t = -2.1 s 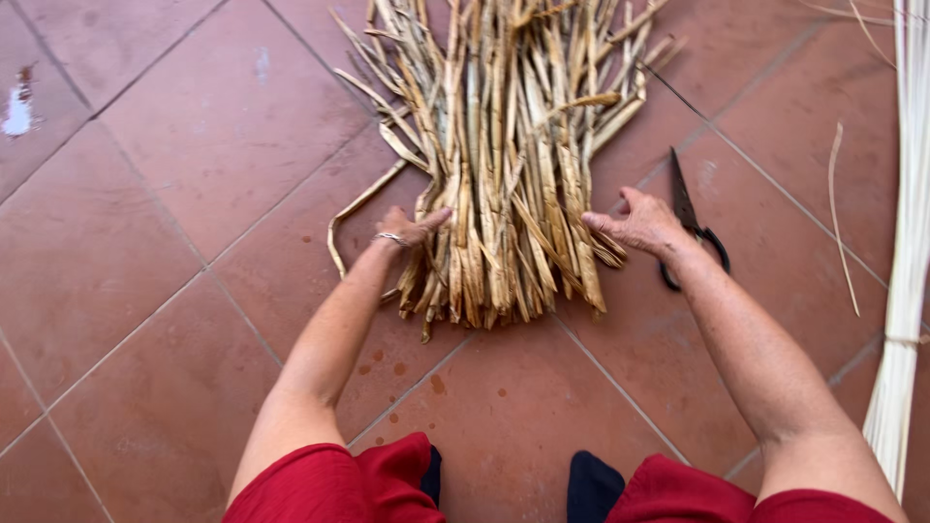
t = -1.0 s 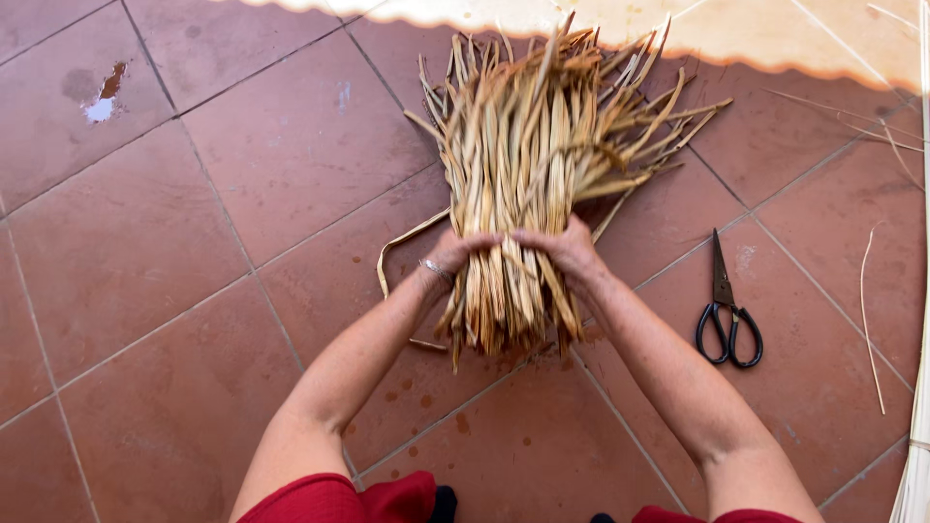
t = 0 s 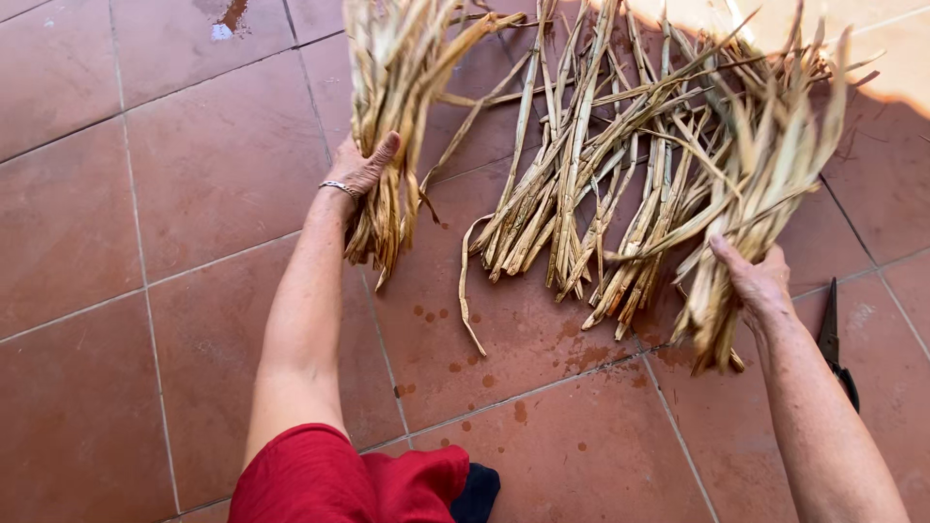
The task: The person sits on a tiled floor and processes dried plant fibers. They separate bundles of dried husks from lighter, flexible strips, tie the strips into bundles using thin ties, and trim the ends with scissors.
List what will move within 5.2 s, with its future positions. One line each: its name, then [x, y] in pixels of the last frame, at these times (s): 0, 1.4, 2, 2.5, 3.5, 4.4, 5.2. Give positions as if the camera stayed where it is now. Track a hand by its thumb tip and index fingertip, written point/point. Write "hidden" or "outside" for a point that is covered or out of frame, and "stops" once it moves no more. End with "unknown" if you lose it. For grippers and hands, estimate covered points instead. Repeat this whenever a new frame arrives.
bundle of dried brown husks: [581, 174] [570, 162] [583, 191] [503, 159] [488, 192] outside outside
left hand: [398, 143]/[383, 134] [543, 195]/[522, 188] [496, 204]/[460, 167] [544, 244]/[545, 190] [526, 232]/[527, 205] [521, 222]/[528, 163] [628, 301]/[635, 282]
right hand: [718, 245]/[746, 241] [712, 261]/[733, 258] [780, 311]/[781, 305] [727, 265]/[776, 245] [691, 295]/[738, 270] [752, 416]/[768, 394] [855, 480]/[891, 485]

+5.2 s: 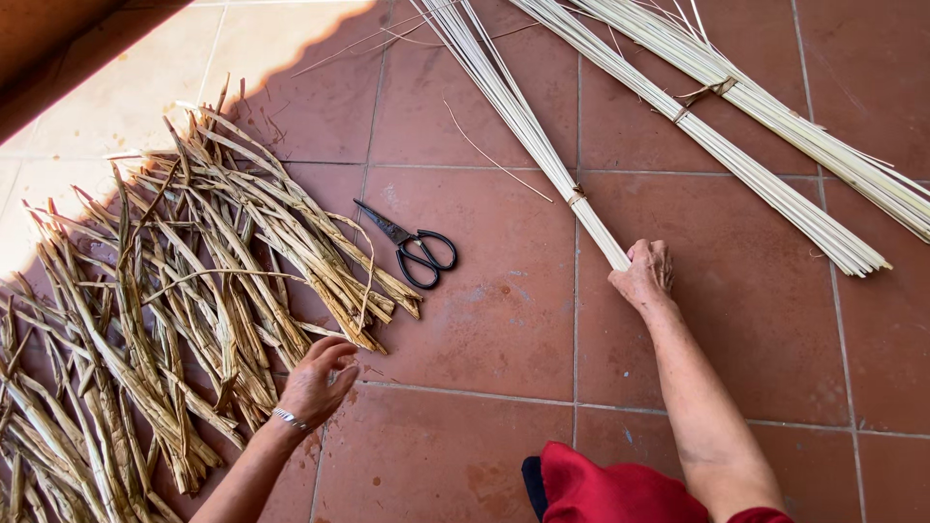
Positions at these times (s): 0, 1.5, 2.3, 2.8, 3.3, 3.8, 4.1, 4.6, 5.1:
bundle of pale strips: [545, 153] [515, 169] [524, 193] [517, 195] [507, 188] [535, 187] [541, 201] [532, 209] [529, 198]
thin brown tie: [575, 198] [544, 244] [548, 247] [540, 242] [522, 236] [468, 291] [469, 321] stops
left hand: [357, 372]/[353, 354] [534, 245]/[524, 272] [520, 281]/[525, 283] [531, 289]/[529, 289] [530, 265]/[528, 261] [463, 305]/[473, 304] [499, 321]/[481, 322] [552, 296]/[545, 287] [509, 299]/[506, 294]
right hand: [619, 277]/[633, 256] [546, 359]/[550, 353] [554, 363]/[565, 345] [560, 381]/[569, 364] [556, 357]/[566, 342] [564, 284]/[569, 279] [561, 264]/[556, 266] [565, 261]/[568, 254] [607, 226]/[618, 211]

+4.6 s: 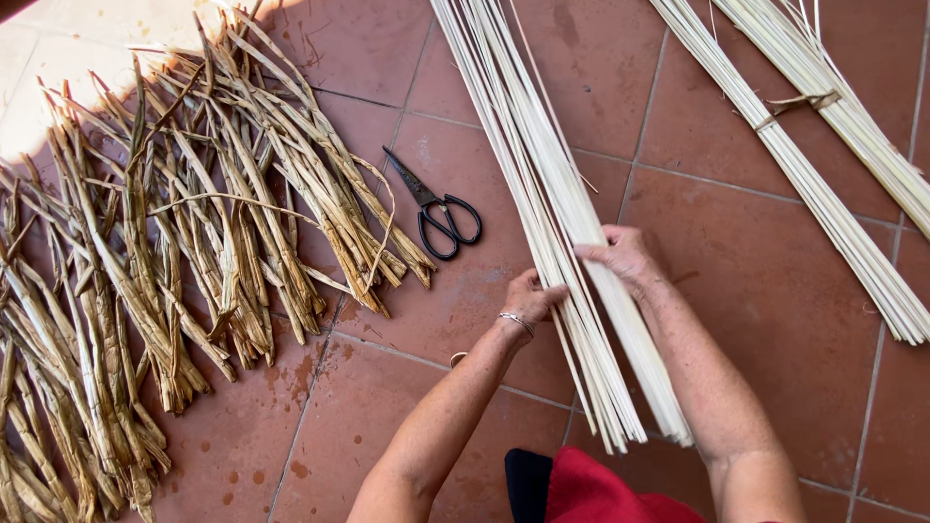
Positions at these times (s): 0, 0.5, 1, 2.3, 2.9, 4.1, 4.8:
bundle of pale strips: [545, 203] [546, 184] [578, 166] stops
bundle of pale strips: [759, 116] [759, 116] [759, 116] [646, 25] [571, 105] [459, 197] [458, 186]
thin brown tie: [764, 122] [764, 122] [764, 122] [662, 54] [584, 145] [471, 256] [494, 242]
left hand: [563, 290]/[556, 279] [517, 291]/[514, 284] [508, 310]/[496, 291] [491, 324]/[492, 317] [489, 331]/[492, 324] [544, 273]/[544, 262] [511, 274]/[508, 268]
right hand: [579, 251]/[582, 242] [626, 213]/[639, 195] [767, 176]/[813, 133] [701, 151]/[697, 151] [652, 247]/[648, 259] [585, 345]/[589, 353] [555, 350]/[567, 352]

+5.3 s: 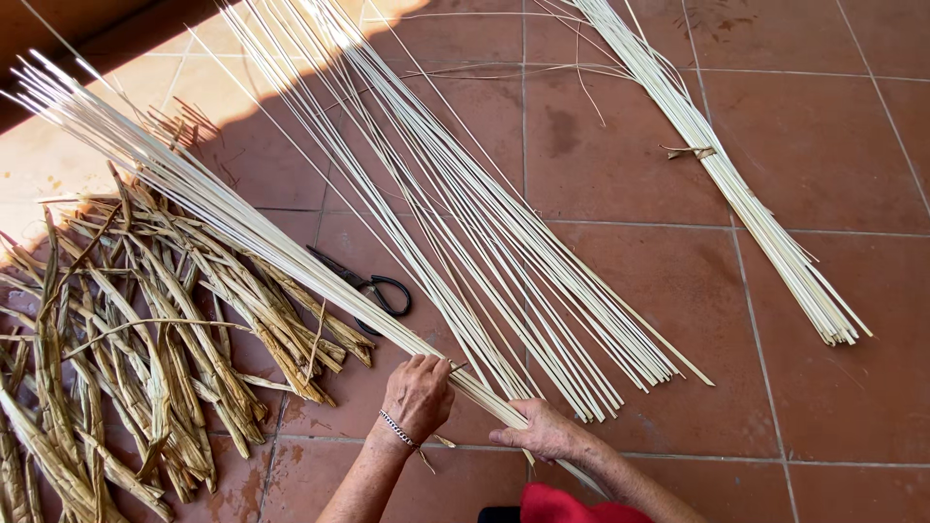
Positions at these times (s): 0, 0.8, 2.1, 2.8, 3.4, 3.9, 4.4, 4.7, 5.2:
bundle of pale strips: [334, 288] [425, 289] [434, 296] [423, 294] [442, 307] [457, 311] [448, 315] [445, 315] [453, 320]
thin brown tie: [455, 368] [473, 369] [484, 365] [490, 369] [499, 382] [492, 370] [487, 378] stops
left hand: [441, 380]/[438, 378] [463, 370]/[461, 361] [483, 371]/[483, 364] [489, 374]/[484, 372] [500, 387]/[493, 378] [481, 377]/[480, 374] [479, 384]/[478, 379] stops
right hand: [497, 436]/[503, 428] [511, 429]/[510, 461] [491, 361]/[493, 363] [491, 366]/[495, 364] [503, 378]/[503, 375] [503, 366]/[502, 364] [495, 375]/[492, 369] [485, 370]/[484, 370] [492, 379]/[491, 379]

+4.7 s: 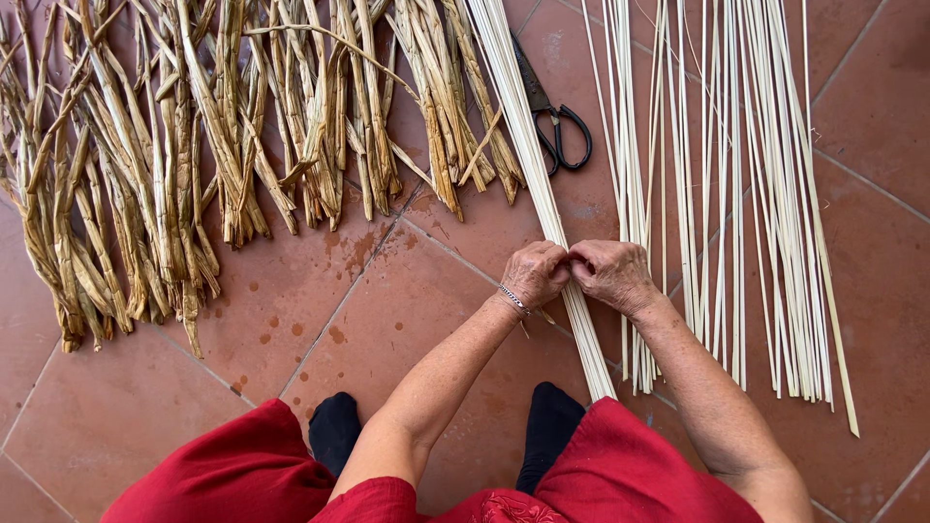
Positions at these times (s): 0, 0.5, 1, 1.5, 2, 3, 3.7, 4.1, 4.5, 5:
bundle of pale strips: [539, 182] [548, 189] [549, 191] [551, 194] [548, 183] [562, 183] [551, 187] [566, 188] [560, 186] [462, 124]
thin brown tie: [567, 260] [582, 261] [582, 267] [580, 272] [562, 258] [588, 263] [565, 261] [559, 260] [587, 268] [564, 400]
left hand: [559, 266]/[560, 259] [562, 271]/[560, 262] [564, 273]/[561, 269] [562, 268]/[562, 265] [569, 264]/[563, 256] [562, 216]/[564, 210] [541, 249]/[541, 250] [506, 249]/[504, 250] [508, 241]/[496, 214] [514, 146]/[525, 151]
right hand: [572, 255]/[570, 253] [578, 264]/[578, 263] [578, 272]/[582, 266] [588, 262]/[587, 262] [570, 302]/[592, 291] [575, 295]/[583, 274] [571, 301]/[566, 288] [618, 294]/[572, 295] [568, 315]/[566, 310] [523, 340]/[529, 315]

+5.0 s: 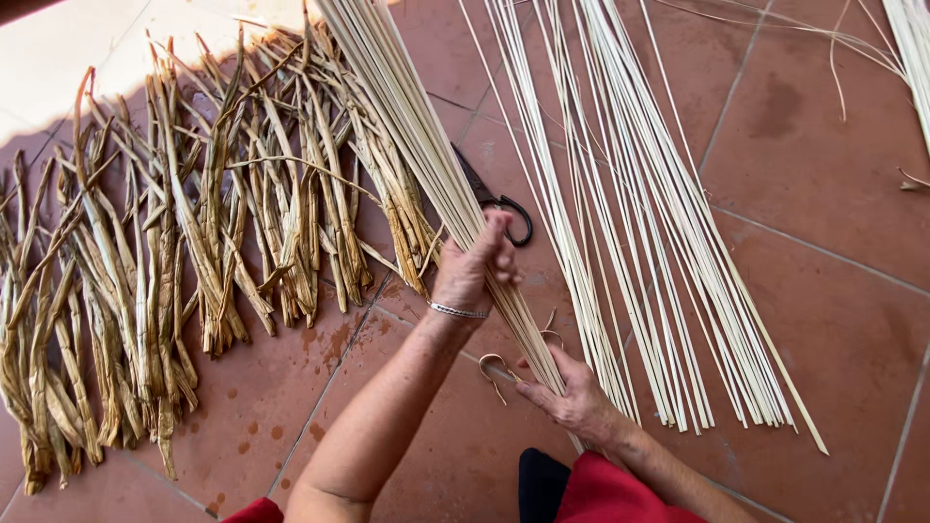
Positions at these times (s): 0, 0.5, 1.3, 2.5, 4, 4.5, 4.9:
bundle of pale strips: [632, 203] [632, 203] [632, 203] [632, 203] [632, 203] [632, 203] [510, 142]
bundle of pale strips: [458, 203] [520, 223] hidden [745, 69] [623, 129] stops
black scissors: [490, 200] [490, 200] [490, 200] [490, 200] [375, 161] [580, 342] [607, 342]
thin brown tie: [551, 328] [551, 328] [551, 328] [551, 328] [551, 328] [551, 328] [510, 257]
left hand: [499, 215]/[509, 220] outside/[633, 33] [473, 5]/[483, 8] [442, 294]/[448, 288] [433, 295]/[441, 289] [526, 301]/[547, 276] [526, 298]/[553, 278]
right hand: [520, 389]/[524, 367] [455, 236]/[459, 231] [544, 298]/[548, 266] [816, 185]/[835, 179] [515, 233]/[521, 213] [627, 388]/[637, 370] [646, 389]/[662, 360]

